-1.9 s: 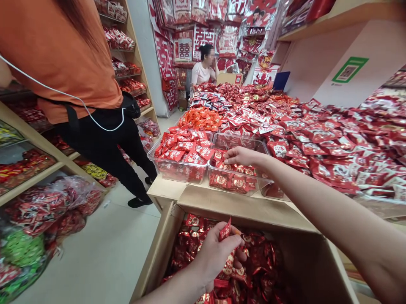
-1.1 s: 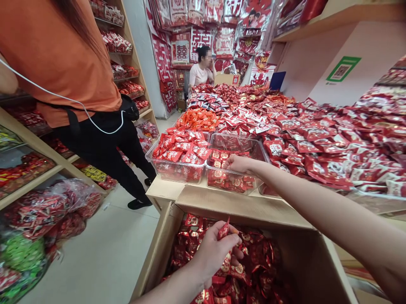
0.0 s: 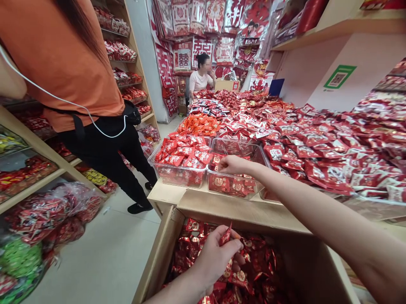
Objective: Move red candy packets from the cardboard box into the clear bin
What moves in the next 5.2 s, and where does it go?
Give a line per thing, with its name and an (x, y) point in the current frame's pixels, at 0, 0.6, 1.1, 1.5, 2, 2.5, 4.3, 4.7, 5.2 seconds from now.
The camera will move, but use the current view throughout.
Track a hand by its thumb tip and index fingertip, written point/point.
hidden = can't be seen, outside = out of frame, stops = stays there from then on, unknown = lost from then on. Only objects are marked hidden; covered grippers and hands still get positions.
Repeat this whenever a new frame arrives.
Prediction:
handful of red candy packets: (231, 253) (220, 254) (228, 261) (229, 257) hidden hidden hidden hidden hidden
red and gold candy packet: hidden hidden (250, 229) (244, 225) (266, 174) (245, 167) hidden hidden hidden
left hand: (242, 241)/(238, 241) (219, 213)/(239, 227) (240, 228)/(254, 240) (242, 233)/(236, 221) (236, 229)/(236, 227) (237, 231)/(237, 231) (240, 228)/(239, 231) (233, 220)/(235, 222) (235, 226)/(236, 223)
right hand: (221, 173)/(220, 172) (235, 191)/(231, 189) (259, 229)/(258, 226) (256, 225)/(252, 225) (273, 170)/(269, 170) (243, 164)/(242, 166) (253, 152)/(246, 150) (239, 183)/(235, 187) (243, 177)/(242, 175)

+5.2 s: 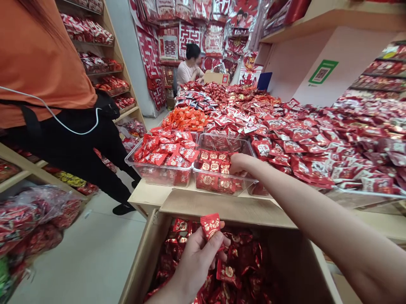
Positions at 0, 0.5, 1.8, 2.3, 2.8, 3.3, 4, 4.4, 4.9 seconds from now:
red and gold candy packet: (211, 227) (214, 234) (216, 235) (222, 240) (251, 152) (243, 159) (234, 167) hidden hidden
red and gold candy packet: hidden hidden hidden hidden hidden hidden hidden (207, 248) (219, 240)
left hand: (221, 232)/(223, 226) (224, 239)/(227, 230) (227, 241)/(228, 233) (234, 253)/(236, 238) (237, 254)/(237, 246) (235, 262)/(239, 256) (229, 246)/(230, 243) (199, 214)/(209, 214) (225, 237)/(226, 237)
right hand: (232, 176)/(230, 174) (234, 173)/(230, 166) (234, 185)/(237, 183) (224, 199)/(222, 198) (253, 150)/(250, 148) unknown

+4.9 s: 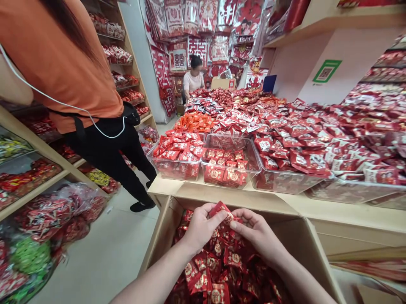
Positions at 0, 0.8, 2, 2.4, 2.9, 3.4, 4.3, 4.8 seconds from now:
red and gold candy packet: (222, 214) (227, 214) (230, 141) (218, 146) (210, 151) (210, 153) hidden hidden
left hand: (226, 210)/(227, 212) (220, 203)/(228, 207) (226, 214)/(228, 215) (230, 222)/(231, 222) unknown
right hand: (231, 222)/(230, 219) (236, 216)/(230, 211) (231, 141)/(235, 140) (225, 146)/(223, 145) (211, 143)/(207, 144) (209, 151)/(209, 149) (237, 301)/(220, 254) (238, 235)/(242, 234)

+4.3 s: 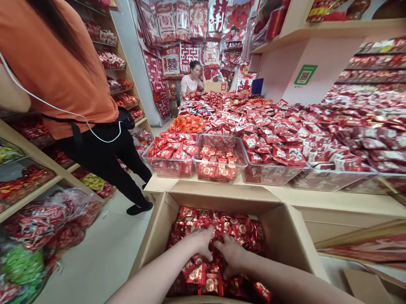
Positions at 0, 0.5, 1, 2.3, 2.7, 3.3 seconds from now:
handful of red candy packets: hidden (212, 221) (216, 232) (205, 225) (204, 219) (203, 223)
red and gold candy packet: hidden hidden (232, 217) (222, 148) (217, 155) hidden
left hand: (212, 265)/(215, 227) (215, 219)/(217, 208) (224, 212)/(225, 215) (213, 202)/(210, 205) (214, 203)/(211, 206) (208, 197)/(216, 211)
right hand: (229, 285)/(215, 246) (228, 224)/(232, 223) (231, 209)/(235, 212) (219, 142)/(220, 144) (213, 153)/(214, 151) (214, 169)/(212, 165)

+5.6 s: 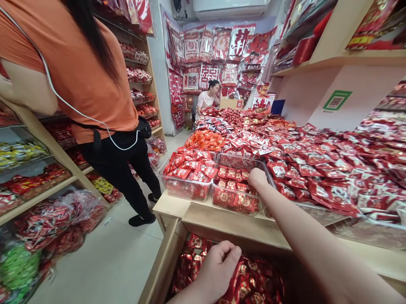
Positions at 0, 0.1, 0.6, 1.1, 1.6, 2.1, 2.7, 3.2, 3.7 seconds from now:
handful of red candy packets: (236, 275) (236, 274) (240, 281) (238, 276) (231, 272) (242, 287) (239, 286) (237, 276) (238, 283)
red and gold candy packet: (250, 182) (250, 182) (241, 181) (242, 179) hidden hidden hidden hidden hidden
red and gold candy packet: hidden hidden hidden hidden hidden (260, 257) (251, 261) (246, 250) (245, 251)
left hand: (239, 246)/(239, 263) (239, 247)/(238, 263) (244, 252)/(242, 269) (241, 249)/(241, 265) (234, 237)/(236, 241) (251, 254)/(250, 260) (248, 256)/(243, 276) (243, 246)/(237, 265) (242, 246)/(248, 264)
right hand: (245, 175)/(247, 176) (248, 178)/(250, 176) (241, 174)/(239, 173) (241, 169)/(242, 168) (237, 303)/(230, 261) (266, 255)/(262, 255) (255, 272)/(258, 252) (253, 267)/(256, 267) (252, 267)/(248, 256)

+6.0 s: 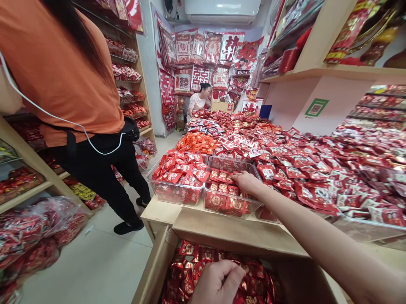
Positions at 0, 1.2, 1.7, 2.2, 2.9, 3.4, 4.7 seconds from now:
red and gold candy packet: hidden (238, 261) (247, 231) (216, 178) (217, 175) hidden hidden
left hand: (242, 265)/(247, 280) (235, 253)/(230, 245) (230, 248)/(233, 246) (236, 264)/(236, 257) (238, 283)/(246, 281) outside/(224, 299) (242, 282)/(236, 263)
right hand: (237, 179)/(232, 177) (242, 268)/(235, 270) (248, 232)/(243, 227) (208, 183)/(219, 181) (224, 170)/(224, 170) outside/(218, 288) (237, 292)/(233, 263)

